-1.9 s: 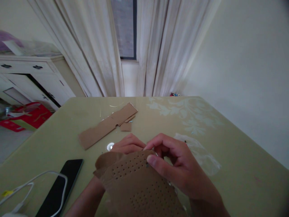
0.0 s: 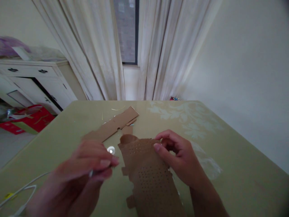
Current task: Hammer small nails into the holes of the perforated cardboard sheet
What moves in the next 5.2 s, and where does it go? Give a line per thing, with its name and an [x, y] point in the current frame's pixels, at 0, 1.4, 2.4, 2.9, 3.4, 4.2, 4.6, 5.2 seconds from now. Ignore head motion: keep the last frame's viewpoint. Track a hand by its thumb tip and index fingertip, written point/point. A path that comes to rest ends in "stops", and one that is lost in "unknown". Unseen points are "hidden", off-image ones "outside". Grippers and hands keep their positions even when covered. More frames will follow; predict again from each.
perforated cardboard sheet: [151, 180] [160, 198] [159, 198] [159, 198] [159, 198] [162, 203] [162, 204] [156, 210]
wooden-handled hammer: hidden [177, 169] [174, 165] [208, 162] [259, 195] [255, 188] [255, 187] [253, 187]
left hand: [110, 161]/[108, 158] [117, 158]/[118, 155] [120, 160]/[119, 160] [123, 159]/[125, 155] [138, 163]/[138, 168] [141, 172]/[142, 177] [138, 171]/[141, 174] [137, 169]/[139, 172]
right hand: [155, 144]/[155, 143] [163, 161]/[163, 159] [173, 165]/[174, 167] [205, 170]/[201, 179] [225, 182]/[225, 200] [223, 177]/[225, 194] [221, 175]/[223, 193] [221, 174]/[223, 192]

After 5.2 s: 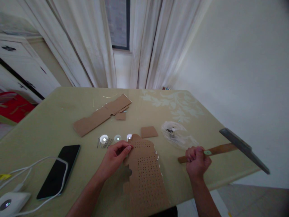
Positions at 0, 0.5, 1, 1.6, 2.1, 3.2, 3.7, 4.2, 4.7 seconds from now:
wooden-handled hammer: [217, 150] [217, 150] [215, 148] [211, 147] [213, 148] [212, 147] [210, 144] [186, 144] [159, 152]
left hand: [131, 146]/[133, 149] [132, 148]/[133, 152] [132, 149]/[134, 152] [130, 147]/[132, 148] [132, 144]/[133, 143] [134, 147]/[136, 146] [135, 148]/[137, 148] [137, 149]/[138, 149] [137, 149]/[139, 150]
right hand: [197, 145]/[197, 157] [196, 144]/[197, 157] [194, 143]/[196, 156] [193, 144]/[193, 156] [194, 144]/[194, 155] [192, 144]/[193, 154] [199, 145]/[192, 154] [182, 150]/[179, 157] [164, 157]/[170, 168]

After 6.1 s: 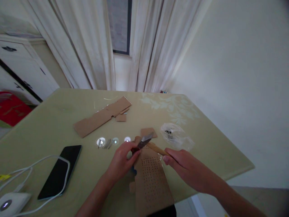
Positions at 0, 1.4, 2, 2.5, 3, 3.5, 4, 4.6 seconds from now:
wooden-handled hammer: [159, 151] [206, 153] [201, 152] stops
left hand: [139, 151]/[140, 148] [128, 144]/[128, 138] [102, 141]/[100, 145] [104, 141]/[103, 144] [141, 144]/[143, 144] [140, 146]/[142, 146] stops
right hand: [162, 156]/[168, 167] [203, 153]/[191, 156] [193, 151]/[186, 157] stops

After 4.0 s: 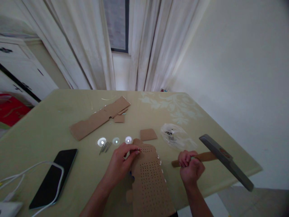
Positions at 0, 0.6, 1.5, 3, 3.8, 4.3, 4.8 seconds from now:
wooden-handled hammer: [203, 157] [203, 157] [202, 156] [165, 159] [163, 160] [165, 159] [163, 161]
right hand: [194, 157]/[187, 162] [194, 157]/[187, 162] [193, 156]/[186, 162] [167, 164]/[171, 175] [166, 166]/[169, 176] [166, 164]/[167, 176] [164, 166]/[166, 176]

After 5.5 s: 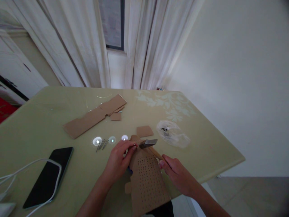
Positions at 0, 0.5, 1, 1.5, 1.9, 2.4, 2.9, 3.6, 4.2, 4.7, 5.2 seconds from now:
wooden-handled hammer: [159, 156] [159, 156] [159, 156] [161, 154] [160, 154] [164, 148] [159, 153] [158, 153] [159, 152] [194, 150] [191, 145]
left hand: [135, 146]/[137, 147] [135, 146]/[138, 147] [136, 147]/[139, 146] [136, 148]/[139, 147] [136, 148]/[139, 148] [136, 148]/[139, 148] [136, 148]/[140, 147] [140, 156]/[140, 143] [141, 158]/[140, 141] [101, 139]/[99, 137] [99, 143]/[98, 146]
right hand: [160, 160]/[161, 169] [160, 160]/[161, 169] [160, 160]/[161, 169] [166, 159]/[168, 171] [165, 159]/[168, 171] [165, 155]/[168, 167] [164, 158]/[167, 170] [161, 160]/[165, 171] [161, 157]/[162, 166] [186, 151]/[178, 156] [184, 146]/[177, 152]

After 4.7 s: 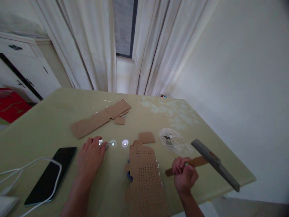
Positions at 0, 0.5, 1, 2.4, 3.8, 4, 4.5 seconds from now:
wooden-handled hammer: [197, 162] [194, 156] [193, 154] [191, 155] [190, 155] [190, 155] [169, 154]
left hand: [104, 141]/[101, 139] [101, 145]/[100, 149] [101, 147]/[101, 149] [139, 152]/[141, 153] [139, 152]/[142, 154] [139, 152]/[142, 154] [141, 154]/[143, 154]
right hand: [188, 162]/[180, 167] [187, 157]/[179, 162] [187, 156]/[180, 161] [183, 157]/[177, 162] [183, 157]/[176, 162] [183, 158]/[176, 162] [170, 160]/[173, 173]

